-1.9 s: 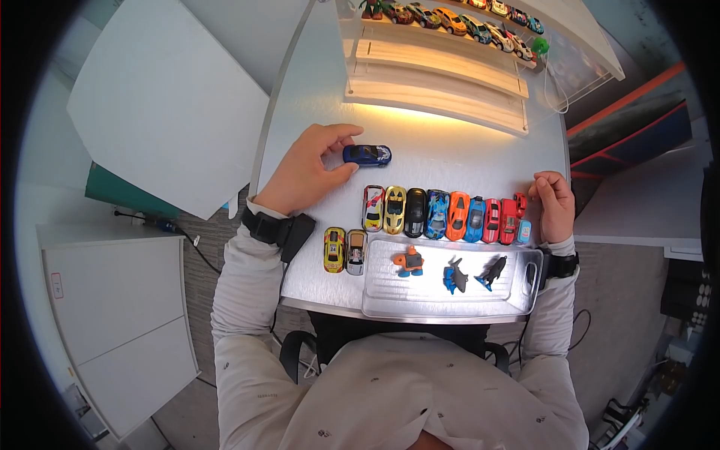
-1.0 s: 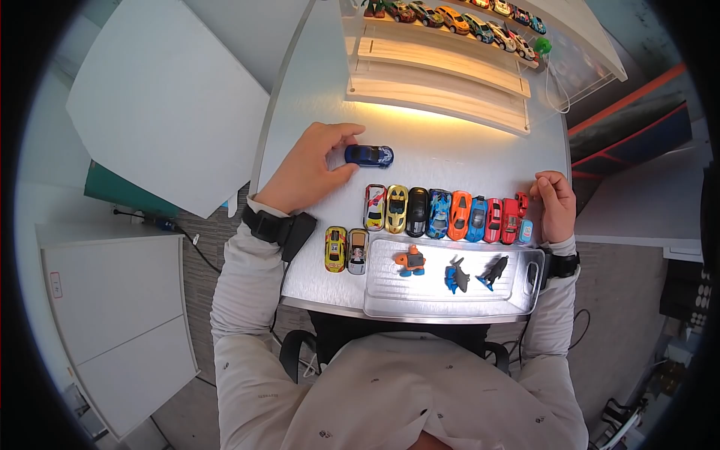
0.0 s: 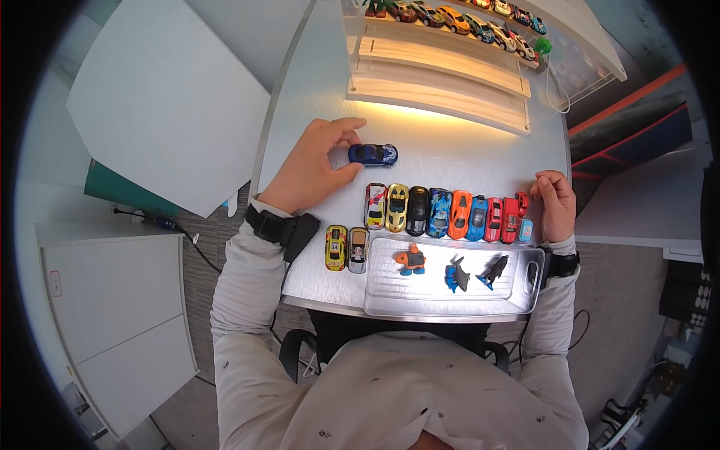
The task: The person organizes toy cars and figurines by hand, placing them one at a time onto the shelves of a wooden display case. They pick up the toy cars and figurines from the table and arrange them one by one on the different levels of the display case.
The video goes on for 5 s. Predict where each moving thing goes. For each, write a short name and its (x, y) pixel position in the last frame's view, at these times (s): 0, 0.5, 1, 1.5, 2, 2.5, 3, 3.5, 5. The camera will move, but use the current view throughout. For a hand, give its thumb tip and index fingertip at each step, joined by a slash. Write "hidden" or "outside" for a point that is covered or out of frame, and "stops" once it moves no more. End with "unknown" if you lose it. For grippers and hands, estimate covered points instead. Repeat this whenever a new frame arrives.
dark blue toy car: (372, 154) (375, 157) (375, 159) (367, 159) (360, 161) stops
gray and blue shark figurine: (457, 274) (457, 274) (457, 274) (457, 274) (457, 274) (457, 272) (493, 278) (532, 241) (493, 150)
left hand: (352, 169)/(361, 123) (351, 170)/(362, 122) (350, 166)/(363, 121) (342, 160)/(363, 119) (333, 157)/(361, 121) stops
right hand: (542, 179)/(536, 176) (542, 178)/(535, 176) (542, 179)/(536, 175) (546, 179)/(541, 175) (485, 304)/(481, 281) (470, 293)/(470, 266) (504, 305)/(496, 261) (529, 271)/(542, 221) (502, 173)/(502, 143)

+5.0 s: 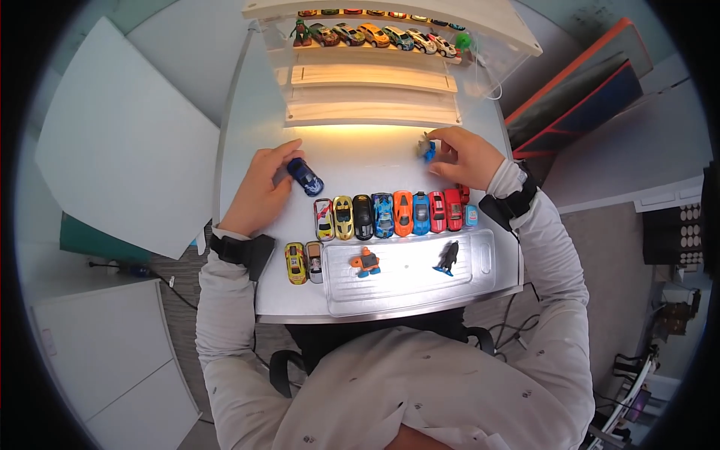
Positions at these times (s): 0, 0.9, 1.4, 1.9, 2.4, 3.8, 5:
gray and blue shark figurine: (426, 147) (435, 154) (386, 124) (306, 73) (300, 74) hidden (294, 72)
right hand: (437, 167)/(433, 139) (432, 166)/(436, 145) (382, 139)/(384, 116) (303, 87)/(303, 68) (298, 82)/(298, 61) unknown

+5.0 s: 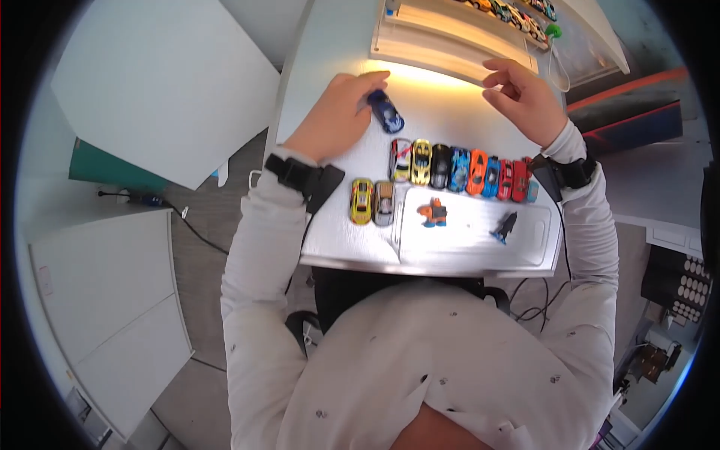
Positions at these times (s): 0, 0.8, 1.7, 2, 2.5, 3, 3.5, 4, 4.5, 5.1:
dark blue toy car: (385, 111) (391, 112) (396, 113) (393, 106) (393, 98) (395, 97) (393, 85) (382, 75) (385, 87) (388, 87)
left hand: (359, 110)/(385, 77) (374, 104)/(383, 82) (393, 118)/(397, 90) (384, 113)/(391, 74) (384, 123)/(390, 81) (381, 118)/(385, 83) (380, 106)/(378, 73) (374, 98)/(368, 61) (376, 105)/(372, 69) (369, 105)/(373, 72)
right hand: (488, 96)/(487, 71) (564, 193)/(563, 178) (550, 186)/(547, 173) (552, 185)/(548, 173) (552, 184)/(549, 174) (553, 184)/(550, 174) (559, 166)/(552, 150) (410, 98)/(403, 61) (403, 96)/(392, 69) (394, 106)/(396, 68)

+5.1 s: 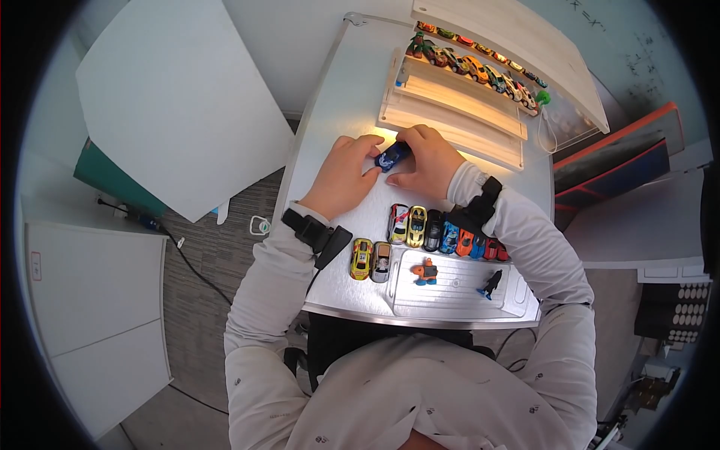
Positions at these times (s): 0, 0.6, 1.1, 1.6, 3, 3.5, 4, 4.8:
dark blue toy car: (393, 156) (413, 128) (424, 89) (418, 85) stops
right hand: (396, 174)/(401, 138) (409, 146)/(424, 115) (421, 102)/(435, 79) (415, 97)/(429, 78) (420, 96)/(431, 74) (419, 97)/(431, 75) (419, 98)/(432, 74) (446, 117)/(454, 92)

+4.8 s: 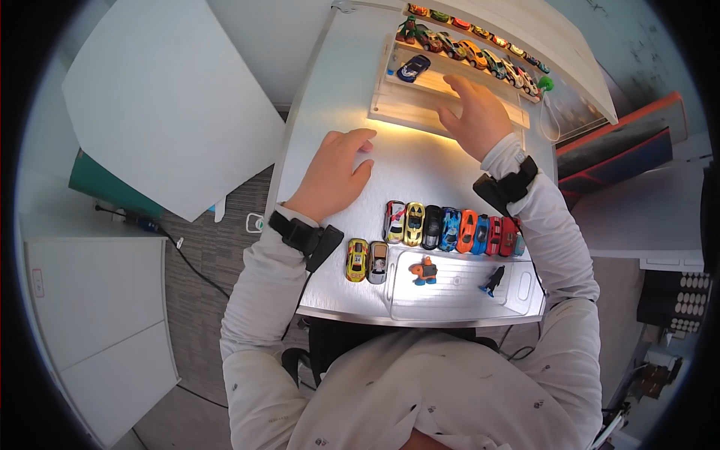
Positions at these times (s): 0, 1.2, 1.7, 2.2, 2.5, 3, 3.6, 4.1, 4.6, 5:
white, red and yellow toy car: (395, 222) (395, 223) (394, 190) (396, 181) (411, 152) (443, 90) (435, 78) stops
right hand: (443, 106)/(451, 79) (409, 234)/(396, 204) (405, 204)/(393, 173) (399, 203)/(403, 161) (409, 168)/(421, 134) (436, 102)/(455, 74) (429, 89)/(450, 72) stops

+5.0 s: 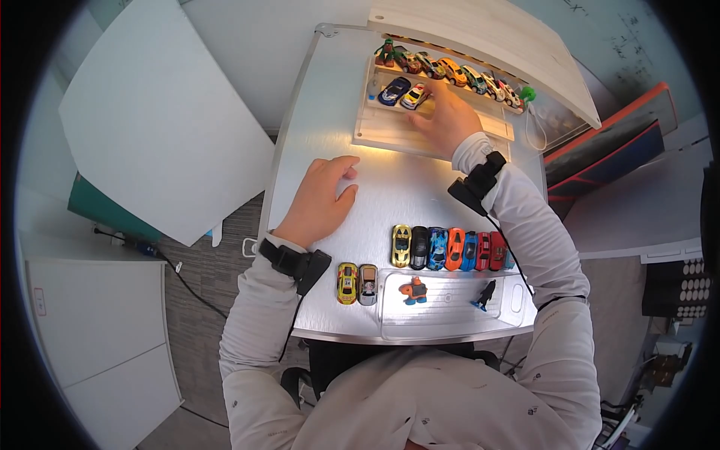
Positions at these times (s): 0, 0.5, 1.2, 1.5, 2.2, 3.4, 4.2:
gold and black toy car: (401, 245) (401, 245) (401, 245) (401, 245) (401, 245) (397, 201) (443, 115)
right hand: (412, 113)/(428, 88) (415, 114)/(430, 89) (423, 117)/(438, 92) (444, 169)/(450, 152) (426, 247)/(430, 225) (405, 223)/(410, 191) (439, 131)/(453, 108)

